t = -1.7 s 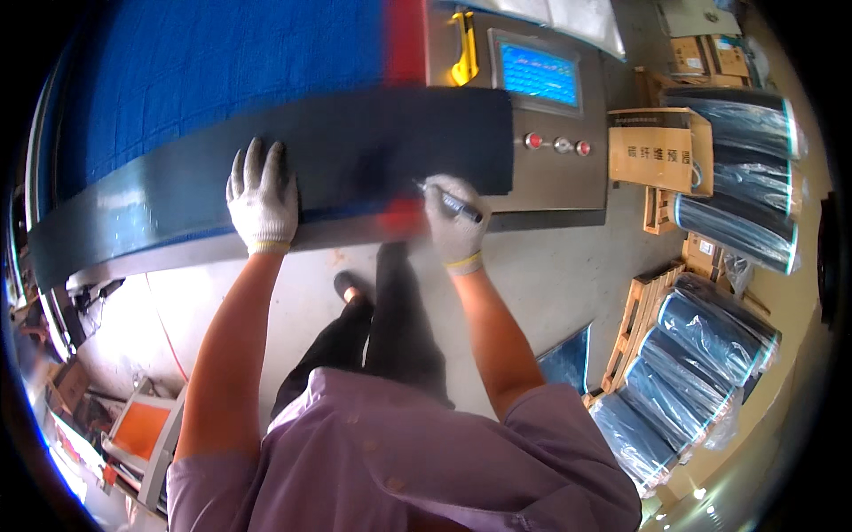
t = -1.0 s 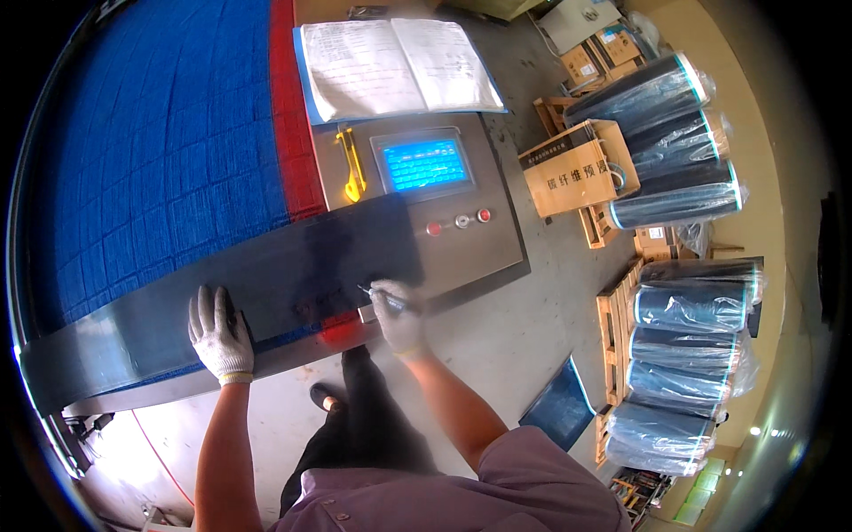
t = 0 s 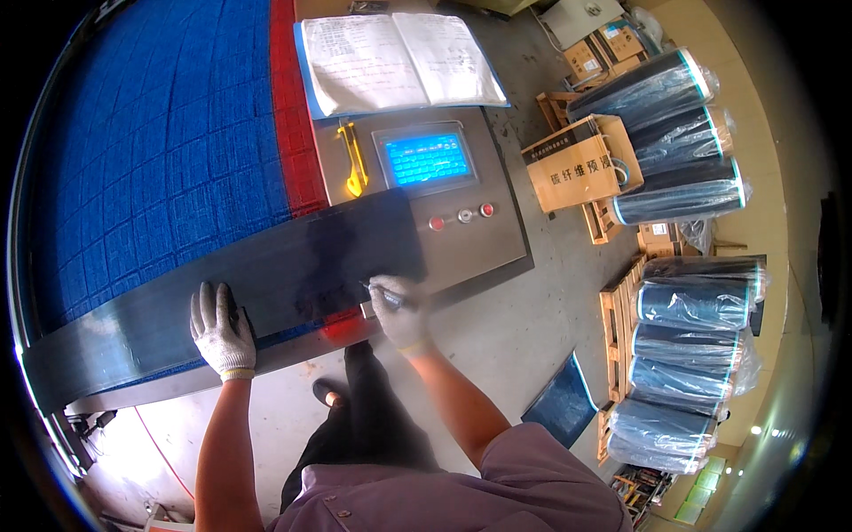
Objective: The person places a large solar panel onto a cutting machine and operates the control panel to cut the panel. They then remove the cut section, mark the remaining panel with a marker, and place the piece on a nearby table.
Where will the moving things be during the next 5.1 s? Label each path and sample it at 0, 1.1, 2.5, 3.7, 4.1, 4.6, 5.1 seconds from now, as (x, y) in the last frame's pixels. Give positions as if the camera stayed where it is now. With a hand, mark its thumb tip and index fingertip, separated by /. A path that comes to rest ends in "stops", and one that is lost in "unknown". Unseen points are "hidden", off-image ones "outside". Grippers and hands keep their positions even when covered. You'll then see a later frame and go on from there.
long dark flexible panel strip: (237, 289) (237, 289) (237, 289) (237, 289) (237, 289) (193, 319) (203, 323)
black marker pen: (386, 294) (414, 293) (496, 249) (441, 225) (440, 201) (451, 198) (451, 198)
right hand: (376, 289)/(378, 285) (404, 284)/(406, 281) (498, 249)/(489, 242) (433, 234)/(431, 228) (461, 202)/(461, 193) (355, 215)/(343, 205) (365, 230)/(355, 214)

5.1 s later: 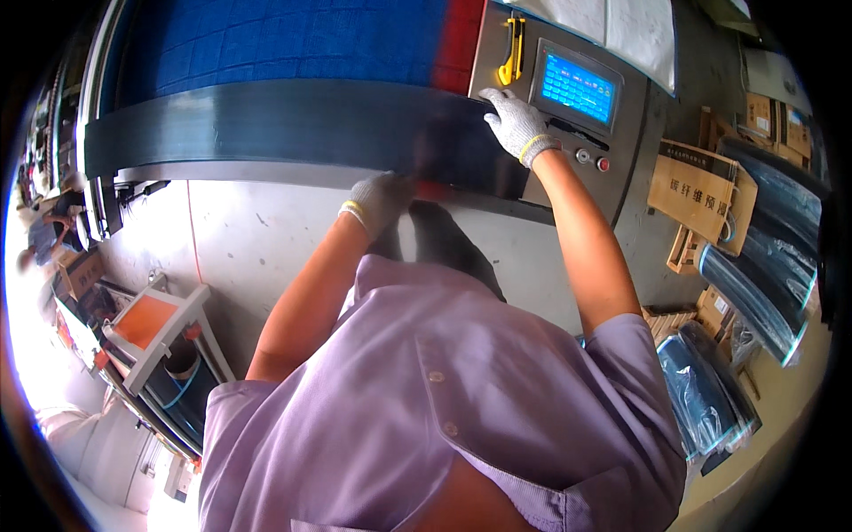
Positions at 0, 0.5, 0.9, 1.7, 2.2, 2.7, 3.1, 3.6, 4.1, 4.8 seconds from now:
long dark flexible panel strip: (306, 125) (352, 117) (358, 115) (260, 142) (145, 203) (111, 389) (85, 357) (44, 280) hidden (64, 114)
left hand: (399, 207)/(404, 199) (385, 167)/(393, 170) (386, 160)/(395, 163) (357, 154)/(369, 147) (187, 138)/(175, 121) (119, 366)/(116, 365) (107, 360)/(109, 363) (52, 281)/(52, 283) unknown
right hand: (491, 113)/(489, 95) (523, 114)/(519, 98) (579, 180)/(588, 162) (562, 185)/(563, 163) (552, 228)/(560, 206) (200, 221)/(200, 198) (67, 237)/(69, 232) (84, 189)/(94, 175) (110, 246)/(115, 237) (108, 185)/(115, 181)

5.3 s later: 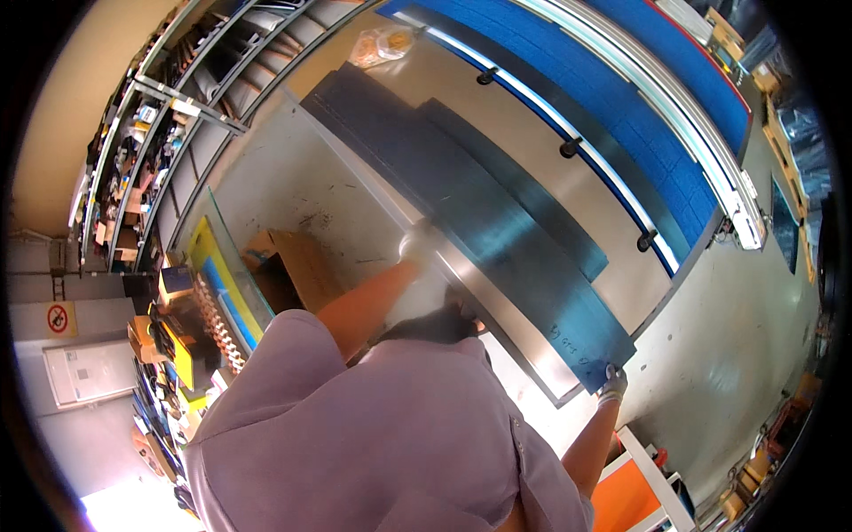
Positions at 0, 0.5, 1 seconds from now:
long dark flexible panel strip: (466, 210) (442, 213) (424, 189)
left hand: (439, 234)/(425, 221) (338, 178)/(337, 178) (332, 142)/(336, 150)
right hand: (610, 361)/(614, 356) (582, 267)/(603, 258) (382, 131)/(393, 116)

